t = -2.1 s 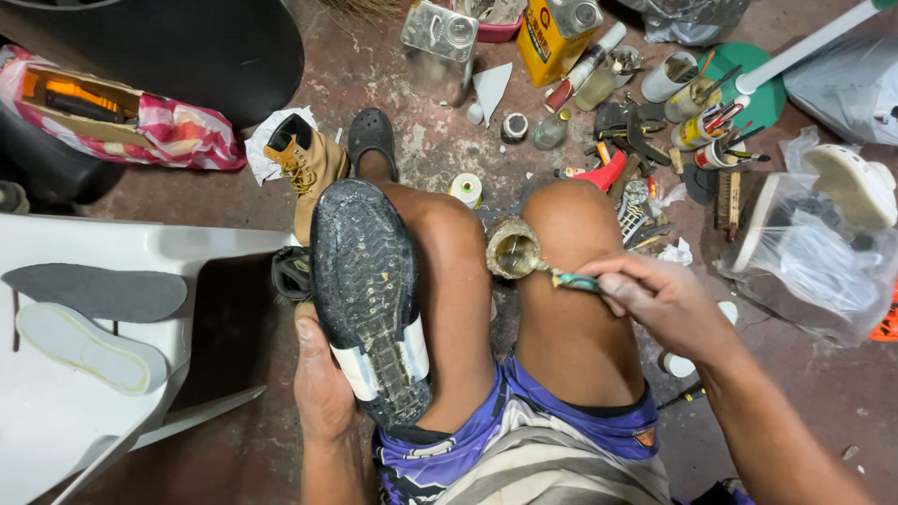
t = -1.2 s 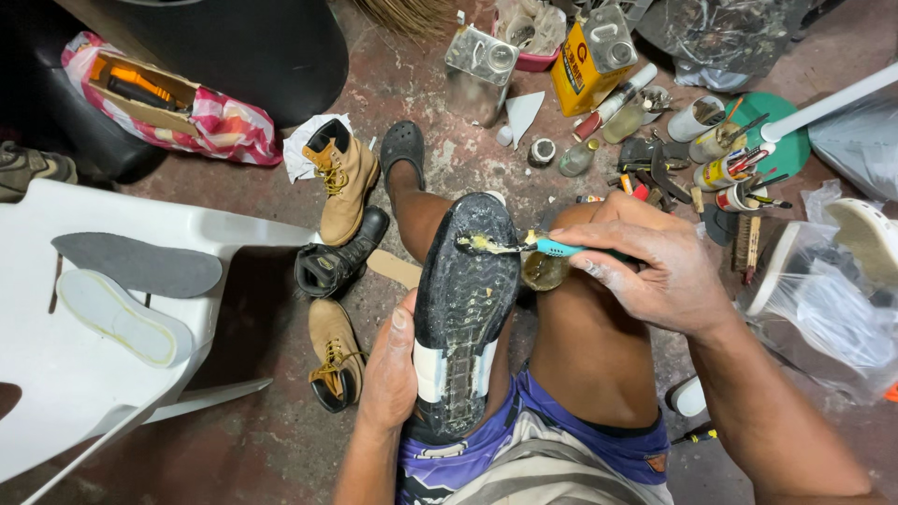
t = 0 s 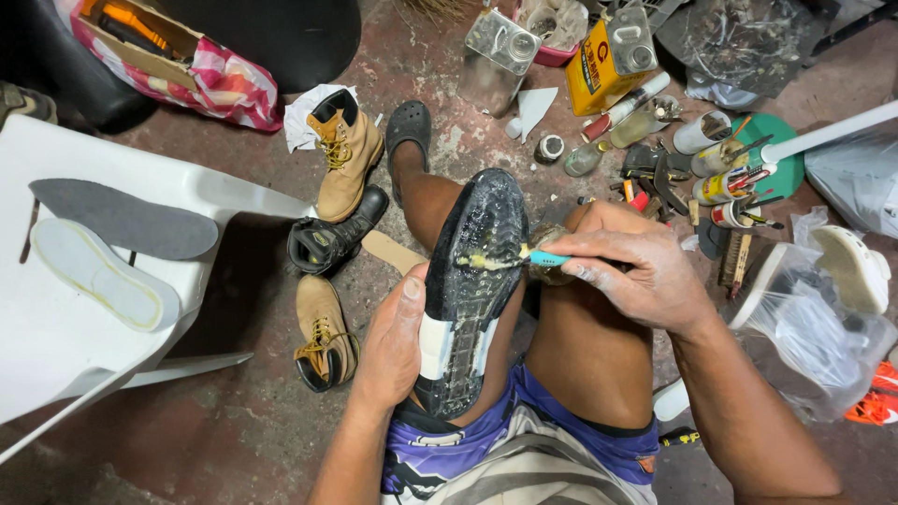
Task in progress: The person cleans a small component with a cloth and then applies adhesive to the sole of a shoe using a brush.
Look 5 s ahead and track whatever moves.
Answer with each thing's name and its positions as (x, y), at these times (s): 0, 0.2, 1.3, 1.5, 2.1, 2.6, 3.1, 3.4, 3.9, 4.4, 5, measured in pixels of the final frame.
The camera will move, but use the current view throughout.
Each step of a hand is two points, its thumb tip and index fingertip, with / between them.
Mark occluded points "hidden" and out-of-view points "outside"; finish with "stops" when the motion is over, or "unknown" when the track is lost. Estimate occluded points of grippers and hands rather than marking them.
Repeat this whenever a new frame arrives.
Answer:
black and white shoe: (470, 292) (468, 293) (468, 293) (466, 294) (465, 291) (466, 289) (467, 291) (459, 284) (445, 277) (439, 271) (441, 268)
teal-handled glue toothbrush: (544, 258) (533, 288) (545, 242) (555, 228) (539, 247) (554, 251) (540, 238) (521, 264) (504, 257) (497, 314) (505, 286)
left hand: (411, 281)/(461, 269) (409, 279)/(459, 270) (410, 282)/(459, 268) (408, 282)/(456, 266) (409, 278)/(456, 265) (408, 276)/(456, 266) (411, 275)/(455, 261) (399, 266)/(448, 258) (383, 259)/(440, 257) stops
right hand: (571, 270)/(552, 249) (569, 293)/(547, 274) (570, 257)/(555, 238) (579, 245)/(569, 223) (564, 261)/(551, 234) (579, 263)/(563, 243) (567, 249)/(554, 226) (550, 272)/(532, 252) (535, 268)/(519, 249) (528, 316)/(508, 299) (537, 297)/(517, 278)

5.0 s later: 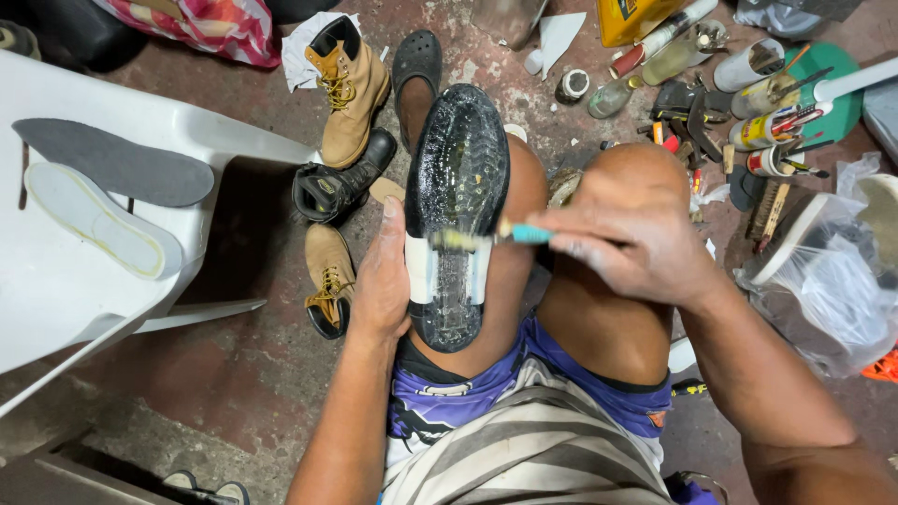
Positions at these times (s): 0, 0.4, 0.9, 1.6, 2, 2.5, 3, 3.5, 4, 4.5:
black and white shoe: (455, 216) (455, 220) (443, 213) (423, 202) (431, 178) (441, 171) (447, 172) (455, 176) (462, 174) (444, 168)
teal-handled glue toothbrush: (523, 233) (518, 256) (525, 296) (595, 211) (705, 296) (591, 288) (520, 232) (529, 201) (532, 190) (522, 259)
left hand: (390, 203)/(450, 199) (390, 205)/(450, 200) (372, 199)/(436, 190) (358, 205)/(420, 182) (364, 174)/(432, 159) (376, 164)/(441, 159) (379, 168)/(445, 155) (390, 171)/(454, 157) (394, 166)/(457, 151) (379, 160)/(451, 157)
right hand: (558, 245)/(537, 224) (556, 251)/(532, 234) (565, 294)/(538, 274) (613, 218)/(626, 209) (765, 270)/(726, 267) (644, 302)/(620, 271) (554, 244)/(537, 219) (562, 215)/(548, 194) (573, 199)/(556, 179) (574, 254)/(541, 243)

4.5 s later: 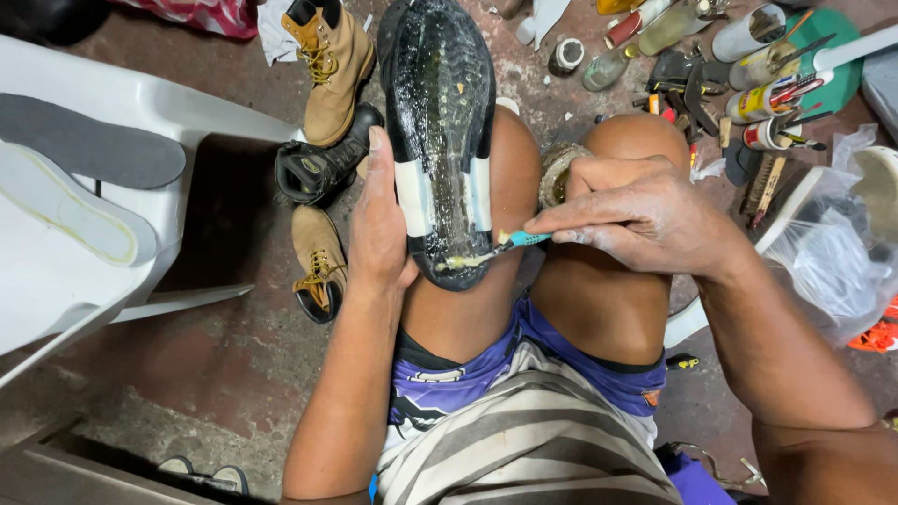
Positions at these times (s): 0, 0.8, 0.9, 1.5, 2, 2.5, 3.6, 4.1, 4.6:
teal-handled glue toothbrush: (522, 238) (521, 271) (524, 273) (527, 267) (538, 281) (554, 284) (554, 247) (564, 273) (541, 272)
left hand: (371, 135)/(447, 131) (364, 133)/(431, 124) (364, 133)/(430, 124) (365, 135)/(432, 125) (362, 135)/(428, 123) (359, 135)/(427, 119) stops
right hand: (577, 233)/(542, 222) (559, 289)/(538, 255) (562, 291)/(541, 258) (568, 285)/(546, 253) (575, 295)/(552, 266) (596, 294)/(569, 264) (603, 279)/(574, 243) (597, 301)/(580, 271) (592, 282)/(558, 257)

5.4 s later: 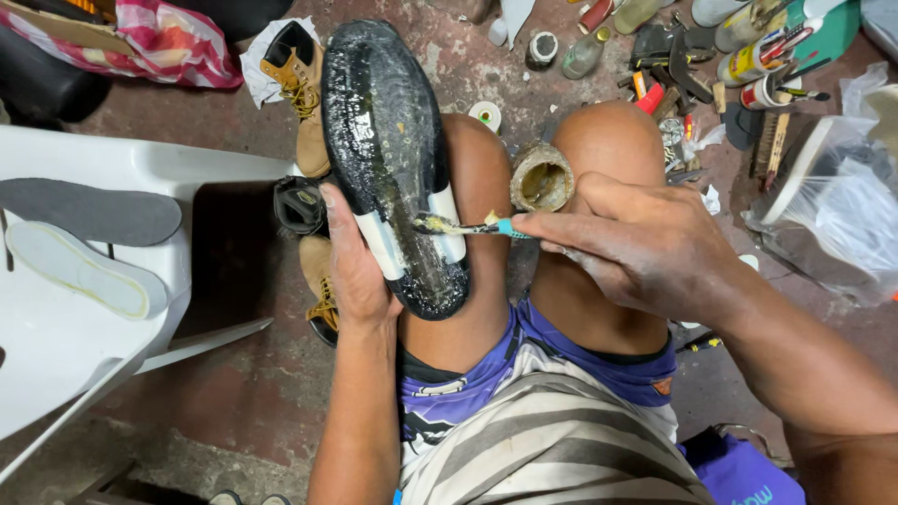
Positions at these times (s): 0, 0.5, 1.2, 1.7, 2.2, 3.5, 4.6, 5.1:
black and white shoe: (393, 171) (353, 177) (415, 305) (376, 304) (391, 285) (435, 275) (436, 269) (429, 268)
teal-handled glue toothbrush: (508, 227) (584, 165) (472, 90) (574, 89) hidden (589, 240) (528, 238) (544, 205)
left hand: (324, 193)/(385, 152) (291, 206)/(331, 151) (249, 276)/(379, 207) (276, 313)/(382, 246) (318, 267)/(400, 223) (363, 242)/(425, 194) (362, 237)/(420, 188) (355, 237)/(420, 186)
right hand: (559, 251)/(525, 227) (589, 199)/(565, 232) (514, 105)/(528, 163) (601, 117)/(580, 102) (575, 222)/(584, 223) (632, 257)/(620, 223) (562, 248)/(545, 221) (572, 226)/(556, 195)

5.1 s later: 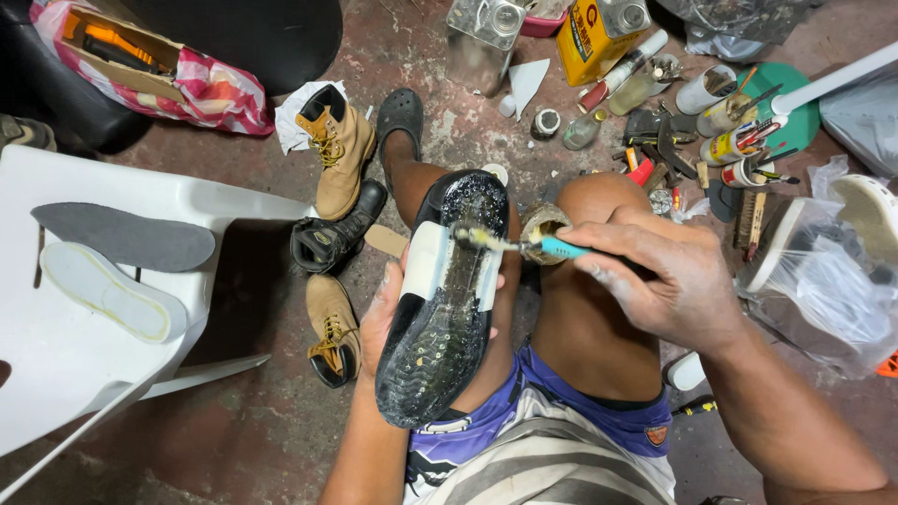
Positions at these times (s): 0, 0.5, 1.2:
teal-handled glue toothbrush: (554, 247) (522, 281) (533, 228)
right hand: (578, 268)/(566, 239) (552, 294)/(536, 270) (566, 240)/(548, 214)

